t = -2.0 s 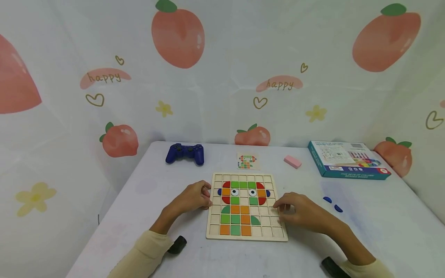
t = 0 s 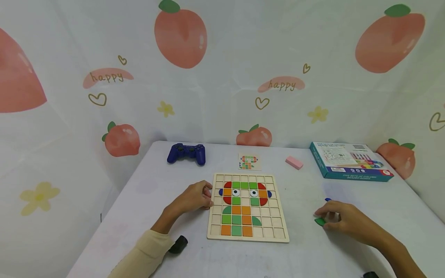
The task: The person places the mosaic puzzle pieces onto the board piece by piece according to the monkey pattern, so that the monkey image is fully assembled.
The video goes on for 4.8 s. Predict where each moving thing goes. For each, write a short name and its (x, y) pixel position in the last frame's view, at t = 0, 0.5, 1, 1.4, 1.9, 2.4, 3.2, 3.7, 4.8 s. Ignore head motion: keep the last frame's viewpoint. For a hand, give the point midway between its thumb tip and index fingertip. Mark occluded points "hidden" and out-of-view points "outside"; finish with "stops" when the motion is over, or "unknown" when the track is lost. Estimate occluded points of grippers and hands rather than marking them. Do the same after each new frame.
green quarter-circle puzzle piece: (320, 222) (320, 221) (306, 216) (288, 213) (265, 213) (244, 218) (220, 226) (216, 229) (216, 229)
right hand: (319, 223) (318, 224) (303, 220) (283, 217) (261, 219) (239, 223) (215, 231) (210, 234) (222, 224)

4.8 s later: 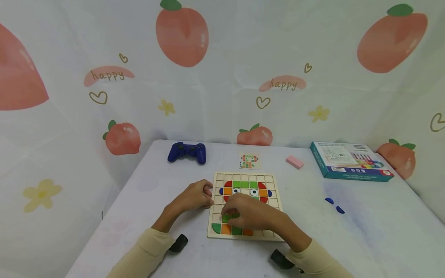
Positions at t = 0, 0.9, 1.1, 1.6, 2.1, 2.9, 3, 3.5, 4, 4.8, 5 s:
blue semicircle puzzle piece: (330, 200) (330, 200) (330, 200) (330, 200) (330, 200) (330, 197) (330, 197) (327, 194) (310, 190) (279, 191) (270, 194)
right hand: (222, 223) (276, 201) (286, 200) (307, 199) (325, 197) (328, 199) (328, 199) (324, 198) (306, 193) (276, 193) (267, 196)

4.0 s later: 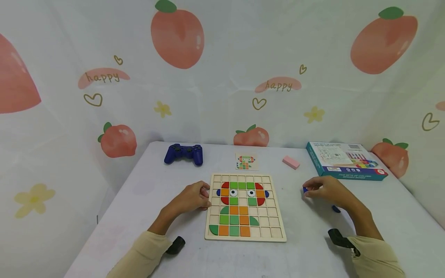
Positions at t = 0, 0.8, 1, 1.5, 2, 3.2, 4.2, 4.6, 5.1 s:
blue semicircle puzzle piece: (306, 190) (276, 191) (267, 194) (246, 201) (228, 209) (213, 220) stops
right hand: (303, 193) (272, 193) (264, 197) (242, 205) (223, 213) (209, 222) (247, 208) (277, 204) (304, 206)

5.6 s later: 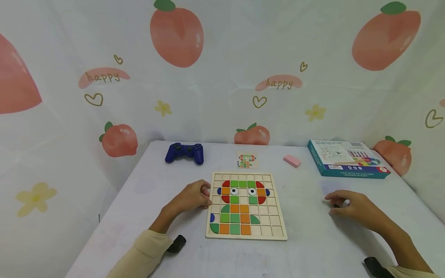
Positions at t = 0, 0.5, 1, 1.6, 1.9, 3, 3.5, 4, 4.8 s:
blue semicircle puzzle piece: (337, 206) (338, 207) (334, 206) (329, 203) (325, 201) (310, 198) (281, 194) (257, 195) (224, 203)
right hand: (326, 207) (337, 210) (336, 207) (330, 204) (325, 203) (308, 201) (278, 197) (253, 197) (220, 208)

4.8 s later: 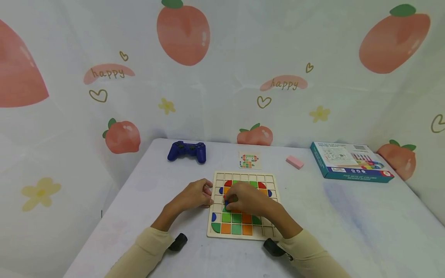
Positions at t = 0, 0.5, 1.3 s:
blue semicircle puzzle piece: (227, 203) (218, 206) (215, 208)
right hand: (222, 207) (213, 210) (212, 211)

